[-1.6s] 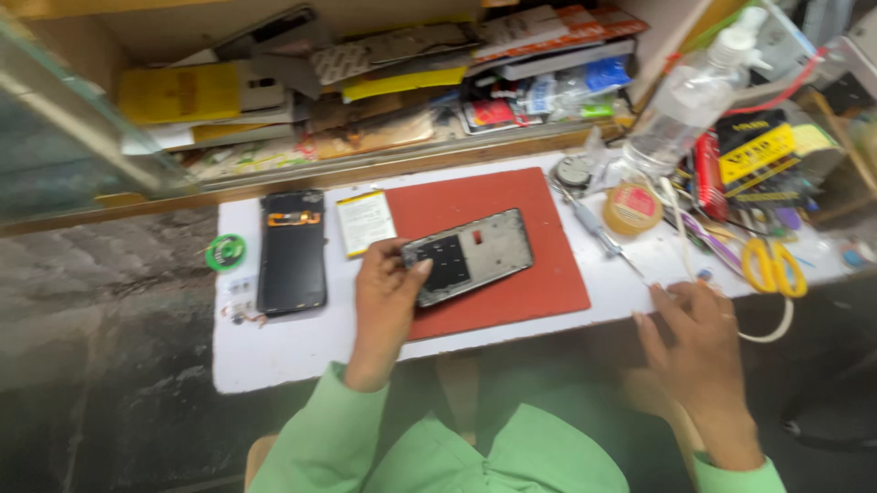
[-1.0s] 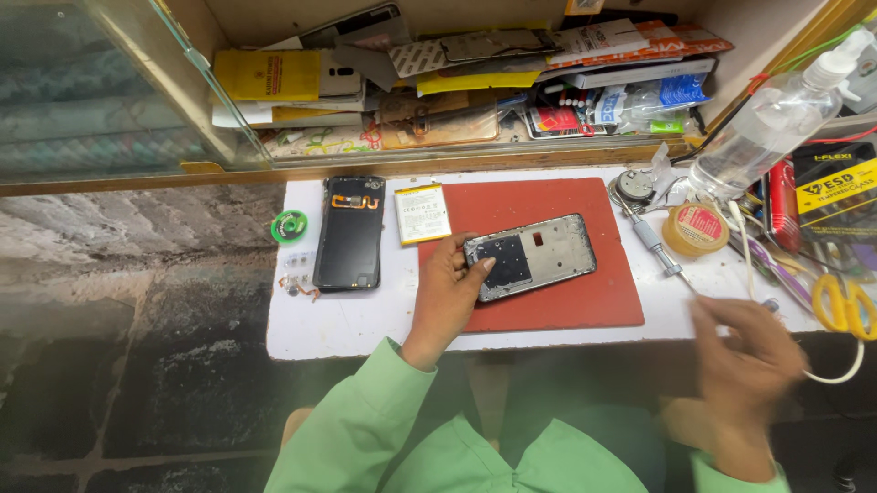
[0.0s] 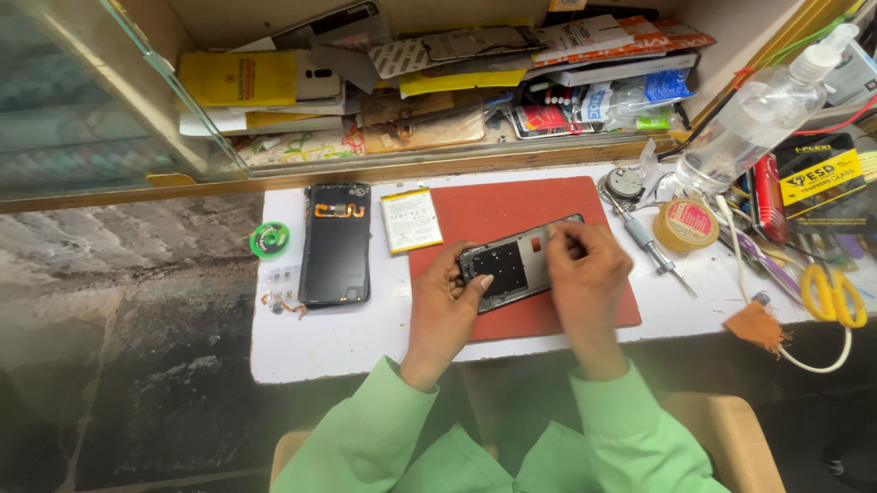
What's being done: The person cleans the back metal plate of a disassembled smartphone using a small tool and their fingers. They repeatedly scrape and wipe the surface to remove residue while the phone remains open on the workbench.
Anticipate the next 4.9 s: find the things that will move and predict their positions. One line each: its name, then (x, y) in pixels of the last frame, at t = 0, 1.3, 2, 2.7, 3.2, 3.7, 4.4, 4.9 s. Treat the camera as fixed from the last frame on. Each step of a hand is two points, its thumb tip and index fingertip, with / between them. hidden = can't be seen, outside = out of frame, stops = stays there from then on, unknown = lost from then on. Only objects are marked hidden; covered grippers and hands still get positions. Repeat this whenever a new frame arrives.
left hand: (489, 278)/(481, 247) (485, 276)/(473, 242) (493, 270)/(461, 234) (549, 324)/(530, 281) stops
right hand: (556, 230)/(560, 229) (505, 252)/(508, 249) (574, 239)/(577, 234) (582, 240)/(584, 236) (578, 240)/(579, 235) (574, 238)/(575, 235) stops

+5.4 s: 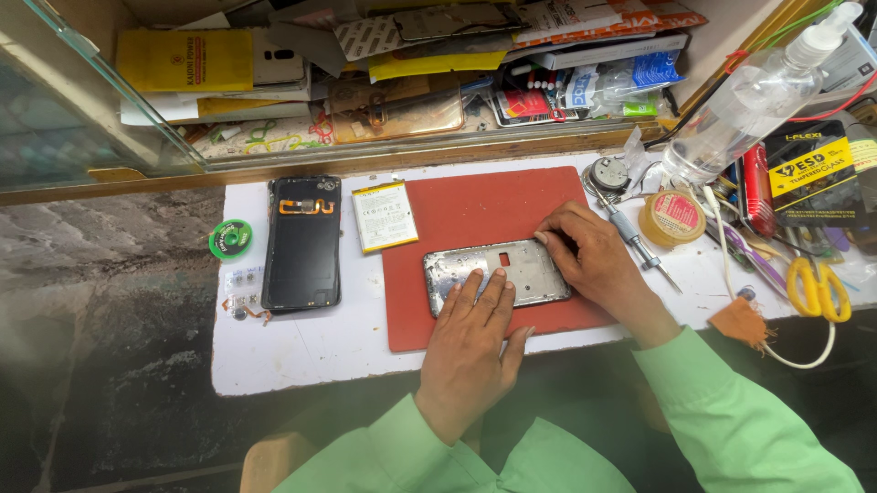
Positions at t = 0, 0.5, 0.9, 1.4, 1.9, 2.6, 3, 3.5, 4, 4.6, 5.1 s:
small metal scraper blade: (539, 236) (563, 221) (567, 216) (567, 220) (567, 221) (568, 222) (568, 222) (567, 222) (564, 226) (553, 235) (547, 236)
left hand: (527, 329)/(508, 284) (529, 323)/(512, 288) (535, 241)/(532, 241) (541, 246)/(538, 248) (540, 242)/(538, 240) (533, 239)/(531, 238) (529, 244)/(529, 235) (537, 241)/(530, 231) (530, 239)/(525, 233) (514, 214)/(506, 207) (472, 331)/(438, 287)
right hand: (540, 235)/(542, 233) (564, 220)/(563, 219) (568, 217)/(566, 215) (571, 218)/(568, 216) (570, 219)/(567, 218) (570, 221)/(568, 219) (570, 220)/(568, 217) (570, 221)/(566, 219) (569, 223)/(565, 222) (556, 234)/(558, 229) (543, 236)/(545, 229)

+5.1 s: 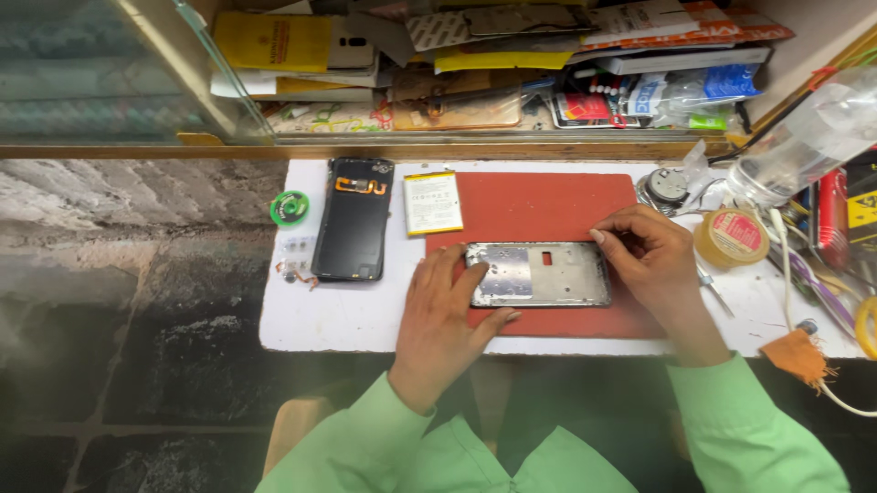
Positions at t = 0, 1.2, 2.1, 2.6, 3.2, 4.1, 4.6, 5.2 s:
left hand: (512, 317)/(483, 271) (503, 305)/(476, 262) (500, 304)/(478, 264) (505, 305)/(478, 266) (504, 306)/(479, 266) (503, 305)/(478, 266) (484, 285)/(471, 259) (491, 235)/(487, 236)
right hand: (592, 234)/(595, 228) (480, 241)/(480, 235) (497, 243)/(496, 235) (522, 241)/(521, 234) (498, 242)/(498, 235) (502, 241)/(503, 234) (528, 236)/(531, 232) (535, 236)/(534, 232)

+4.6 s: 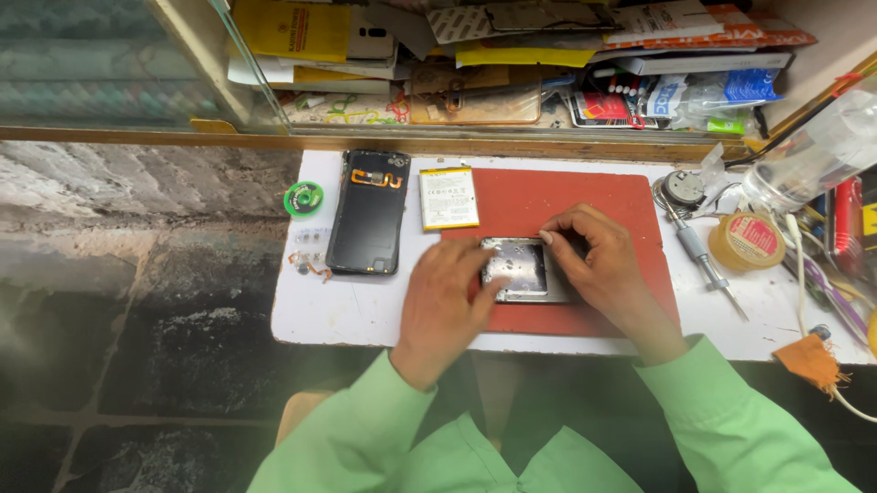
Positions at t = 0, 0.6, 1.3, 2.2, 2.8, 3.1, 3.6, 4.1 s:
left hand: (505, 283)/(491, 256) (509, 234)/(505, 234) (511, 238)/(509, 237) (507, 242)/(505, 233) (546, 294)/(532, 262) (545, 306)/(536, 273) stops

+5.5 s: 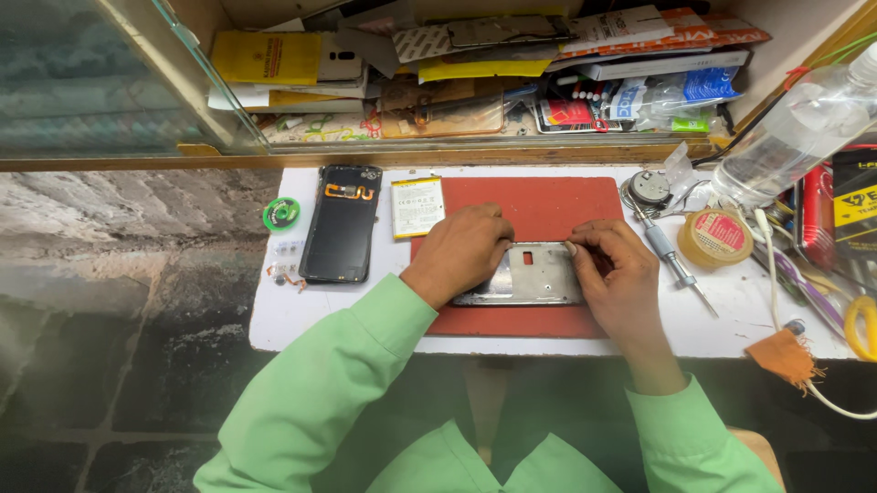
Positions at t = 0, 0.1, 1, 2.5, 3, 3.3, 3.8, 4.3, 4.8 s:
left hand: (508, 244)/(503, 242) (505, 242)/(502, 243) (523, 244)/(517, 241) (497, 281)/(465, 246) (489, 287)/(477, 245) (488, 290)/(486, 258) (487, 289)/(484, 262) (491, 286)/(490, 257) (490, 285)/(489, 254)
right hand: (573, 245)/(572, 238) (574, 245)/(574, 238) (575, 246)/(575, 241) (577, 246)/(575, 235) (575, 246)/(573, 234) (575, 247)/(575, 234) (511, 267)/(512, 254) (507, 272)/(511, 257) (541, 258)/(539, 247)

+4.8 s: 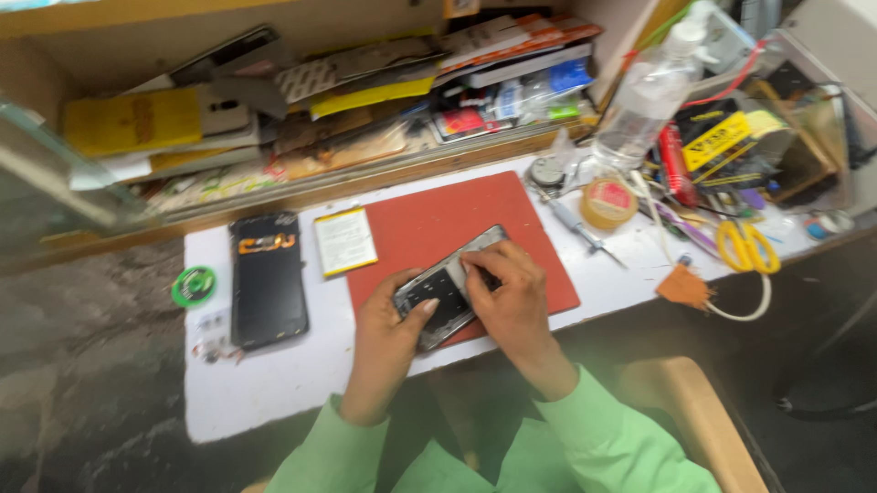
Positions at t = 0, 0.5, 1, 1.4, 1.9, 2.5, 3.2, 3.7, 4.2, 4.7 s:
smartphone frame with metal plate: (454, 288) (438, 276) (442, 279) (440, 277) (437, 279) (435, 281) (436, 283) (434, 282) (430, 276) (425, 271)
round amber tub with red label: (608, 203) (608, 203) (609, 203) (717, 194) (622, 224) (643, 218) stops
round silver magnetic motor: (548, 173) (548, 173) (548, 173) (548, 173) (548, 173) (559, 172) (578, 132) (544, 168) stops
silver precision screwdriver: (569, 219) (569, 219) (569, 219) (569, 219) (569, 219) (569, 219) (558, 182) (546, 218) stops
left hand: (432, 304)/(423, 274) (410, 286)/(391, 263) (411, 287)/(399, 267) (409, 286)/(397, 267) (408, 287)/(395, 266) (409, 291)/(395, 268) (409, 291)/(394, 269) (407, 292)/(391, 269) (404, 287)/(388, 265) (399, 287)/(383, 265)
right hand: (471, 266)/(467, 256) (530, 254)/(528, 248) (596, 226)/(611, 178) (726, 212)/(727, 171) (609, 246)/(603, 204) (572, 187)/(548, 161) (577, 150)/(567, 113) (589, 161)/(585, 142) (613, 201)/(593, 168) (673, 221)/(680, 196)

